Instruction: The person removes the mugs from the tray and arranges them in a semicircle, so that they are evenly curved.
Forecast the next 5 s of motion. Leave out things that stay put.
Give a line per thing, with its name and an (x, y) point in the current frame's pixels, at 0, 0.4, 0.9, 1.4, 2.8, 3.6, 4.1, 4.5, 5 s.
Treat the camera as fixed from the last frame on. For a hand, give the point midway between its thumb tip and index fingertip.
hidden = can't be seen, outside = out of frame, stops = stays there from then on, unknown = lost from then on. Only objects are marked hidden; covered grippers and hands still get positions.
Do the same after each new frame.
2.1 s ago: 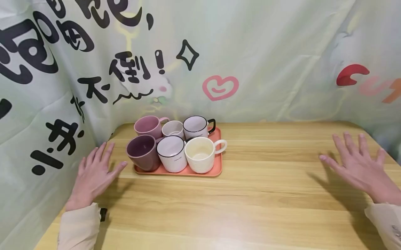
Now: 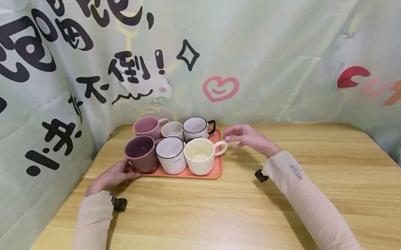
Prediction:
wide cream mug: (200, 156) (200, 156) (200, 156) (201, 156) (236, 150) (246, 158) (248, 155) stops
right hand: (228, 138) (225, 139) (217, 144) (220, 148) (257, 144) (268, 151) (267, 147) (263, 146) (263, 145)

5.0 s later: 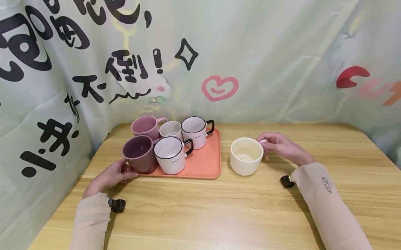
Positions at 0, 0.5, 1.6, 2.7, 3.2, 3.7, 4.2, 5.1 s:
right hand: (261, 146) (262, 146) (260, 120) (215, 113) (199, 123) (190, 129) (187, 136) (188, 151)

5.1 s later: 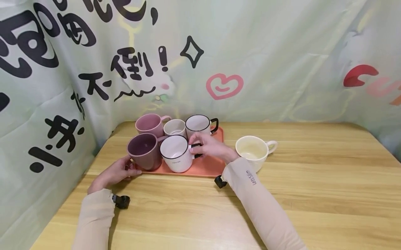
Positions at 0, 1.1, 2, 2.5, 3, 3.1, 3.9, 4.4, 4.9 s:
white mug with black rim and handle: (177, 153) (188, 132) (211, 119) (227, 115) (237, 116) (239, 116) (255, 115) (261, 118) (264, 125)
right hand: (193, 149) (207, 128) (232, 116) (248, 113) (258, 114) (260, 114) (276, 116) (282, 120) (285, 126)

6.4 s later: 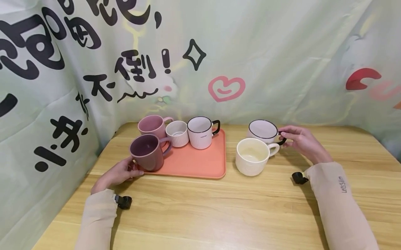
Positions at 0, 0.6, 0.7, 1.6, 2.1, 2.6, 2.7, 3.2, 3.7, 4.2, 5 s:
right hand: (283, 133) (284, 133) (284, 133) (288, 105) (265, 96) (240, 96) (234, 97) (212, 104) (203, 110) (194, 116) (181, 127)

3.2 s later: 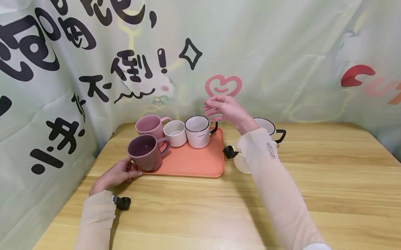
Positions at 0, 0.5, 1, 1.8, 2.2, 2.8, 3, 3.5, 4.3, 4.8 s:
dark purple mug: (145, 153) (145, 153) (145, 153) (145, 153) (145, 153) (145, 153) (145, 153) (145, 153) (151, 147) (152, 139)
right hand: (209, 103) (200, 109) (191, 116) (178, 127) (174, 130) (169, 134) (169, 135) (162, 150) (168, 143) (171, 135)

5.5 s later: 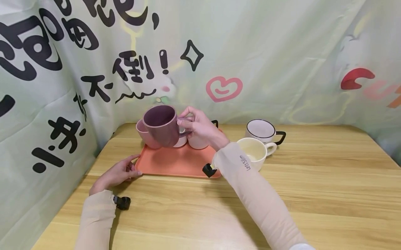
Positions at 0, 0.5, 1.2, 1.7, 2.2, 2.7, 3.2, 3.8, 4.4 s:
dark purple mug: (162, 126) (174, 116) (195, 107) (209, 104) (223, 102) (234, 101) (245, 101) (259, 101) (272, 101)
right hand: (181, 121) (193, 111) (216, 103) (231, 101) (245, 99) (255, 99) (267, 100) (282, 100) (295, 101)

